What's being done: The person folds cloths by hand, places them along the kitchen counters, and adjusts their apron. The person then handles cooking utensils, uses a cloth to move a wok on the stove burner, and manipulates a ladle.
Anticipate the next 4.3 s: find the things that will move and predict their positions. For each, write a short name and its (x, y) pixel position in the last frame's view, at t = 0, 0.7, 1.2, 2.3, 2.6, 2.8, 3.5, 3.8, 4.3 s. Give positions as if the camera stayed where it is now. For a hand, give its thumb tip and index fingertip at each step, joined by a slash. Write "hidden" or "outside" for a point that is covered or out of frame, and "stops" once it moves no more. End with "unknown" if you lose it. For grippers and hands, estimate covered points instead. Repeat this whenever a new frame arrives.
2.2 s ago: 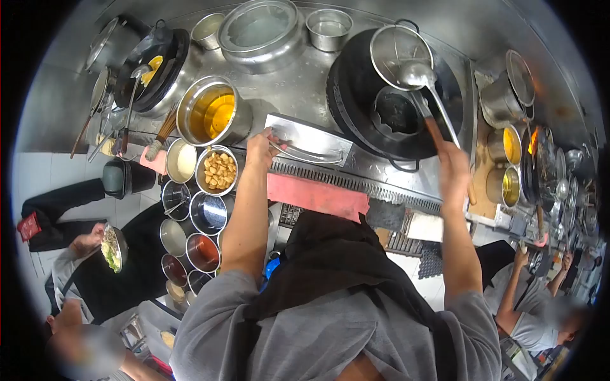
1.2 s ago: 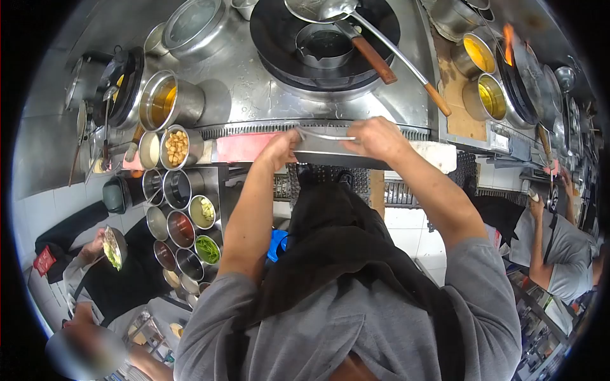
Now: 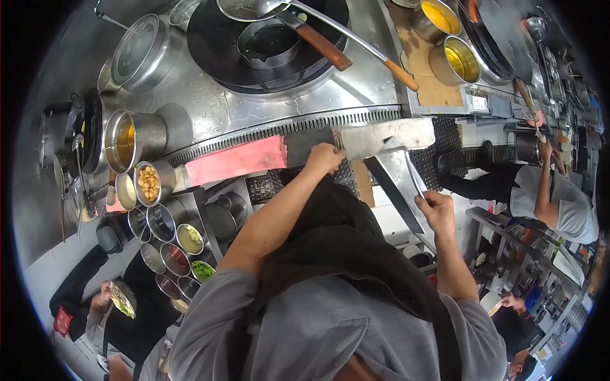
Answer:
rectangular steel cover with handle: (400, 189) (398, 208) (405, 214) (405, 204) (404, 207) (401, 213) (382, 195) (313, 163) (297, 157)
folded white cloth: (386, 138) (388, 137) (394, 134) (378, 137) (376, 136) (373, 137) (380, 136) stops
left hand: (345, 153)/(337, 159) (353, 148)/(343, 150) (368, 139)/(346, 118) (337, 151)/(327, 120) (413, 141)/(423, 115) (412, 148)/(427, 132) (350, 158)/(344, 161) (278, 164)/(282, 157) (267, 160)/(269, 151)
right hand: (417, 199)/(420, 200) (414, 215)/(416, 216) (417, 217)/(418, 216) (417, 216)/(417, 215) (411, 221)/(412, 220) (409, 225)/(410, 224) (395, 210)/(398, 207) (325, 195)/(329, 188) (300, 184)/(306, 179)

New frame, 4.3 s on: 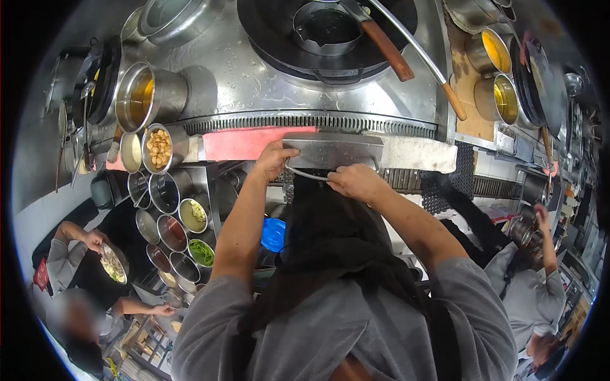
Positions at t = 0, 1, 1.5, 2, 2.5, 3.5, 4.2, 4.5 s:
long steel ladle with wooden grip: (417, 46) (417, 46) (417, 46) (417, 46) (417, 46) hidden (401, 29) (425, 32)
left hand: (298, 151)/(302, 142) (328, 134)/(320, 140) (326, 138)/(319, 144) (215, 197)/(215, 194) (307, 281)/(306, 277) (282, 321)/(279, 318) (267, 240)/(262, 233) (289, 216)/(282, 205)
right hand: (331, 185)/(336, 181) (347, 165)/(350, 166) (343, 169)/(348, 164) (325, 170)/(327, 168) (273, 229)/(275, 223) (260, 274)/(259, 269) (445, 87)/(451, 85) (442, 112)/(446, 115)

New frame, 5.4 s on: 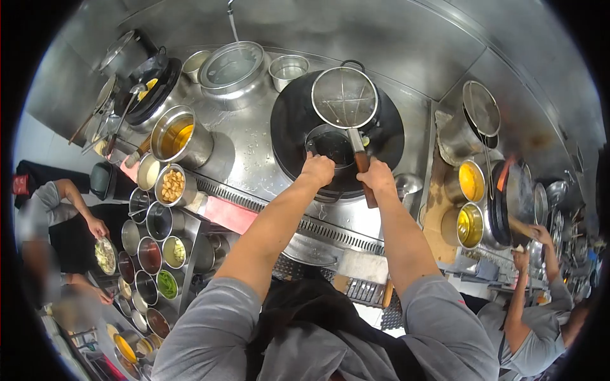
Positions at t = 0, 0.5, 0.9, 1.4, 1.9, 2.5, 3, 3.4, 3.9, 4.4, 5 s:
long steel ladle with wooden grip: (406, 195) (406, 195) (406, 195) (406, 195) (406, 195) (401, 234) (423, 207) (278, 72) (252, 85) (284, 89) (239, 69)
mesh strainer with wooden handle: (344, 97) (303, 38) (241, 133) (246, 117) (240, 147) (239, 157) stops
metal ring stand: (330, 148) (234, 155) (206, 178) (231, 161) (231, 158) hidden hidden hidden hidden hidden hidden
left hand: (327, 171)/(326, 169) (225, 157)/(228, 158) (190, 182)/(194, 183) (211, 167)/(217, 170) (225, 223)/(218, 211) (221, 250)/(211, 231) (192, 252)/(195, 248) (217, 284)/(217, 285) (224, 316)/(225, 314) (208, 287)/(207, 284) (218, 315)/(218, 314)
right hand: (359, 174)/(371, 161) (345, 150)/(349, 126) (265, 194)/(267, 171) (250, 184)/(254, 168) (251, 225)/(253, 220) (388, 282)/(399, 275) (397, 262)/(402, 257) (279, 100)/(276, 87) (246, 98)/(255, 91) (288, 121)/(287, 97) (235, 73)/(235, 75)

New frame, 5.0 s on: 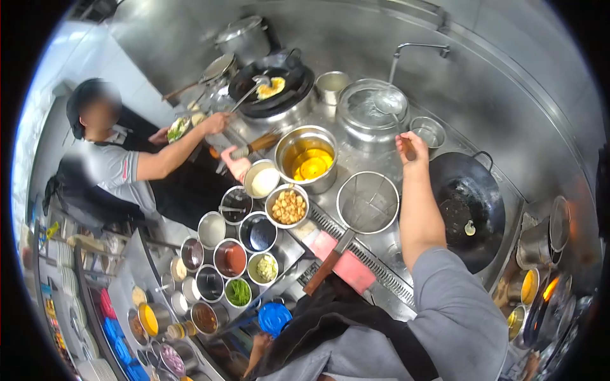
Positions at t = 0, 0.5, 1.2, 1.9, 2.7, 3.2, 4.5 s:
long steel ladle with wooden grip: (400, 126) (504, 171) (494, 294) hidden hidden hidden hidden
left hand: (274, 333)/(273, 332) (277, 318)/(276, 318) (291, 315)/(289, 316) (325, 354)/(326, 339) outside outside outside
right hand: (403, 133)/(402, 134) (497, 183)/(497, 182) (466, 328)/(481, 314) (381, 314)/(378, 309) outside outside outside

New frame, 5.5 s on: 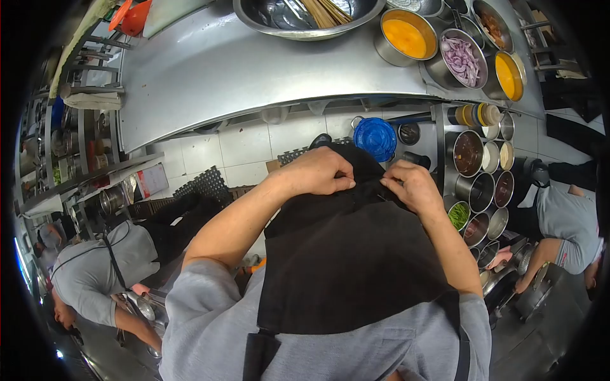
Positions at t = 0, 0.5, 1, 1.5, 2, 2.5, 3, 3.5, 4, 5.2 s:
dark red rag: outside outside outside outside outside (376, 65) (354, 61) stops
bamboo wok brush: (322, 11) (322, 11) (322, 11) (322, 11) (322, 11) (322, 11) outside (265, 5) (367, 151) (296, 324)
steel tongs: (299, 12) (299, 12) (299, 12) (299, 12) (299, 12) (287, 0) outside hidden hidden (362, 333)
left hand: (352, 184)/(349, 178) (358, 186)/(359, 178) (319, 35)/(317, 31) outside outside outside outside outside (413, 172)/(429, 163) (355, 341)/(360, 345)
right hand: (386, 180)/(390, 175) (398, 171)/(400, 169) (414, 225)/(415, 227) (412, 207)/(412, 208) (403, 170)/(403, 169) (363, 62)/(382, 57) (392, 182)/(395, 179) (406, 147)/(409, 140) (429, 184)/(435, 173) (291, 359)/(291, 353)

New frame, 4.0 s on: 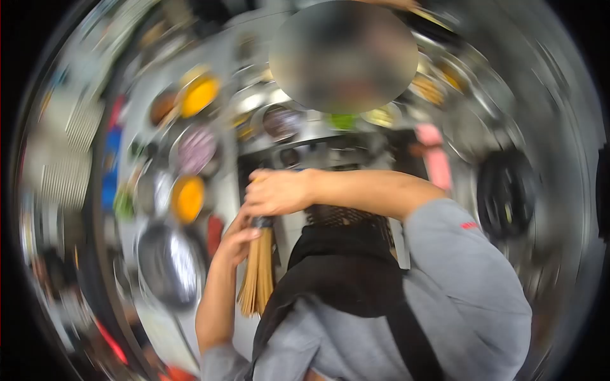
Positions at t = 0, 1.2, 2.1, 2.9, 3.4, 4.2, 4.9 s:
bamboo wok brush: (259, 252) (473, 263) (473, 263) (473, 263) (473, 263) (473, 263) hidden
steel tongs: hidden (486, 218) (472, 235) (372, 143) hidden hidden hidden
left hand: (255, 233)/(259, 203) (472, 220)/(479, 212) (450, 233)/(464, 225) (374, 143)/(369, 142) (351, 155)/(349, 155) (356, 179)/(355, 181) (193, 296)/(200, 290)
right hand: (266, 212)/(256, 211) (498, 280)/(494, 277) (467, 240)/(464, 236) (424, 237)/(426, 235) (407, 251)/(407, 252) (397, 235)/(397, 236) (366, 202)/(369, 199)

